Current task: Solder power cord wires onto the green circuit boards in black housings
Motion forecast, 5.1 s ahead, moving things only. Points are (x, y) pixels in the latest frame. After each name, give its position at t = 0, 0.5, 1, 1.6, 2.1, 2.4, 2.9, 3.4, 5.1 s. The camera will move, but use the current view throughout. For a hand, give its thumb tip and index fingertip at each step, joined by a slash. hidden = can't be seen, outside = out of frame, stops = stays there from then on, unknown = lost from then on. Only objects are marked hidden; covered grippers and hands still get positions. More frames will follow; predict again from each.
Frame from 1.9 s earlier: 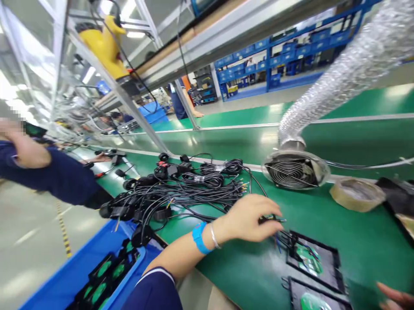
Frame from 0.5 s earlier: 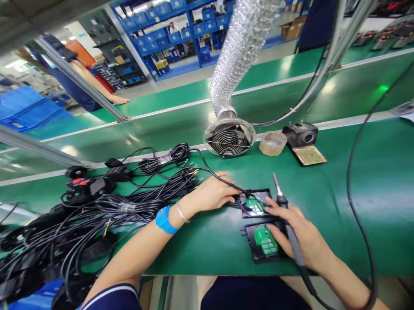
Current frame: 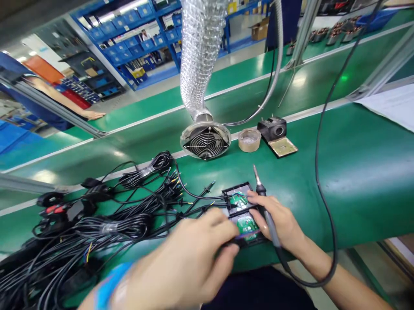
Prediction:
soldering iron: (268, 217) (297, 226) (293, 247) (314, 240) (315, 248) (318, 248) (317, 256) (311, 269) (293, 239)
coiled black power cord: (109, 230) (117, 229) (113, 228) (117, 226) (119, 224) (120, 223) (120, 223) (119, 224) (108, 229)
right hand: (258, 213)/(252, 203) (265, 221)/(272, 211) (264, 239)/(266, 227) (291, 228)/(283, 210) (292, 240)/(278, 233) (293, 241)/(279, 235) (293, 244)/(278, 239) (295, 253)/(279, 250) (297, 253)/(286, 248)

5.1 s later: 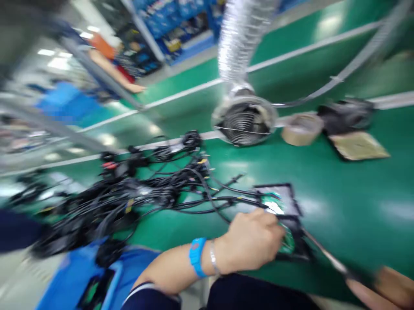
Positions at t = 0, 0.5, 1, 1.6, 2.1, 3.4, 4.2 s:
soldering iron: (359, 280) hidden hidden (343, 272) (345, 272) outside outside
coiled black power cord: (142, 191) (138, 193) (134, 195) (155, 188) stops

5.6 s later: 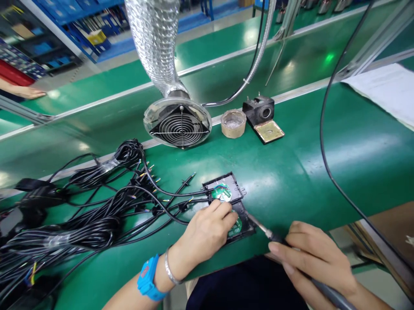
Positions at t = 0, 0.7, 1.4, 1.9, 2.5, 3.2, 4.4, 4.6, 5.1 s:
soldering iron: (304, 271) (325, 120) (281, 121) stops
black housing with green circuit board: (223, 190) (223, 190) (223, 190) (219, 187) (214, 183) (193, 212) (185, 203) (186, 204) (183, 207)
coiled black power cord: (57, 241) (48, 245) (59, 242) stops
left hand: (226, 219)/(233, 220) (225, 219)/(233, 220) (179, 234)/(174, 219) (187, 238)/(196, 239) (218, 207)/(210, 186) (198, 232)/(191, 208) (192, 219)/(194, 200) (192, 219)/(196, 199) (196, 217)/(196, 197)
right hand: (292, 253)/(274, 248) (301, 119)/(301, 113) (261, 118)/(264, 108) (183, 199)/(189, 196) (203, 164)/(211, 171) (202, 194)/(201, 195) (207, 189)/(204, 195) (203, 191)/(207, 196) (205, 191)/(202, 192)

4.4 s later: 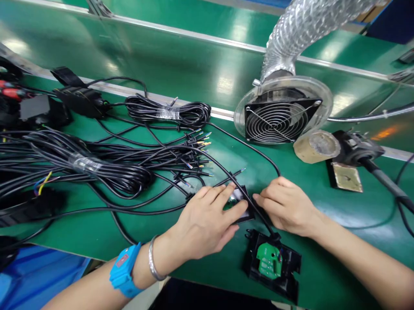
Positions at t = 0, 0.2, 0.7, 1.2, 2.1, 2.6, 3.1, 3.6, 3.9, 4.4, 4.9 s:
black housing with green circuit board: (234, 203) (236, 205) (234, 209) (238, 212) (234, 226) (234, 226) (225, 207) (239, 193) stops
black housing with green circuit board: (273, 263) (273, 263) (273, 263) (273, 263) (288, 252) (266, 246) (204, 255) (205, 252) (205, 249) (207, 246) (208, 246)
coiled black power cord: (85, 164) (85, 164) (85, 164) (85, 164) (76, 174) (85, 170) stops
left hand: (235, 224)/(243, 204) (234, 224)/(245, 204) (240, 225)/(246, 203) (234, 226)/(247, 204) outside/(289, 244) (285, 297)/(263, 265) (194, 283)/(207, 259) (204, 274)/(207, 249) (203, 274)/(214, 250) (206, 269)/(220, 250) (205, 271)/(218, 249)
right hand: (264, 202)/(255, 205) (259, 202)/(254, 206) (256, 201)/(249, 199) (253, 197)/(257, 204) (253, 189)/(259, 191) (245, 176)/(253, 186) (234, 237)/(241, 235) (223, 244)/(238, 254) (225, 239)/(235, 249) (235, 243)/(239, 252) (237, 242)/(235, 250)

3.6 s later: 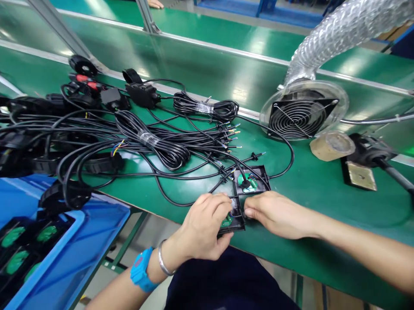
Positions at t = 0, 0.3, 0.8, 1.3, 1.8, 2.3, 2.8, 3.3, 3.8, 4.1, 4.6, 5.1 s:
soldering iron: (396, 175) (396, 175) (396, 175) (396, 175) (396, 175) (396, 175) (396, 175) (396, 175) (396, 175) (396, 175) (400, 173) (396, 272)
black housing with green circuit board: (230, 216) (229, 214) (230, 211) (231, 210) (229, 212) (227, 209) (236, 216) (239, 212) (253, 211) (260, 207) (269, 215) (280, 216)
black cable with colored wire ends: hidden hidden hidden hidden hidden hidden (164, 190) (160, 204) (175, 197) (182, 193) (180, 194) (186, 213)
left hand: (228, 231)/(234, 210) (227, 232)/(239, 212) (231, 228)/(244, 213) (229, 230)/(242, 214) (231, 230)/(243, 215) (227, 235)/(243, 215) (224, 183)/(222, 179) (222, 210)/(221, 195) (236, 204)/(243, 191) (246, 208)/(250, 185) (244, 209)/(247, 210) (262, 229)/(257, 232)
right hand: (246, 210)/(258, 218) (247, 208)/(255, 218) (255, 212)/(258, 221) (257, 213)/(254, 219) (252, 210)/(249, 212) (256, 209)/(247, 213) (265, 205)/(258, 208) (266, 205)/(260, 205) (278, 213)/(275, 220) (323, 197)/(324, 187) (388, 155)/(384, 158) (351, 235)/(364, 217)

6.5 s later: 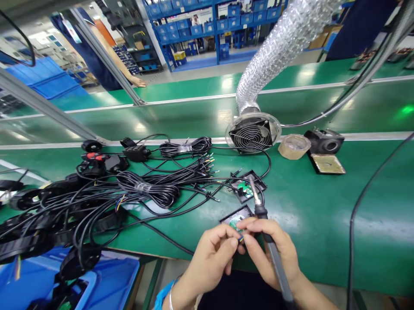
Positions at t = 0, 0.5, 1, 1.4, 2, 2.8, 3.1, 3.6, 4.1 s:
soldering iron: (272, 245) (271, 246) (274, 245) (274, 246) (271, 253) (278, 231) (287, 228) (282, 228) (283, 231)
black cable with colored wire ends: (175, 243) (174, 243) (171, 243) (174, 247) (178, 244) (175, 252) stops
left hand: (237, 234)/(239, 244) (240, 245)/(240, 242) (237, 235)/(236, 240) (242, 238)/(237, 240) (241, 258)/(239, 261) (234, 241)/(240, 234) (236, 237)/(239, 234) (234, 239)/(241, 235) (233, 239)/(241, 233)
right hand: (249, 239)/(250, 231) (250, 240)/(254, 233) (249, 238)/(250, 230) (248, 243)/(255, 236) (255, 256)/(256, 247) (275, 234)/(268, 218) (289, 246)/(275, 233) (279, 246)/(264, 239) (281, 247)/(266, 247)

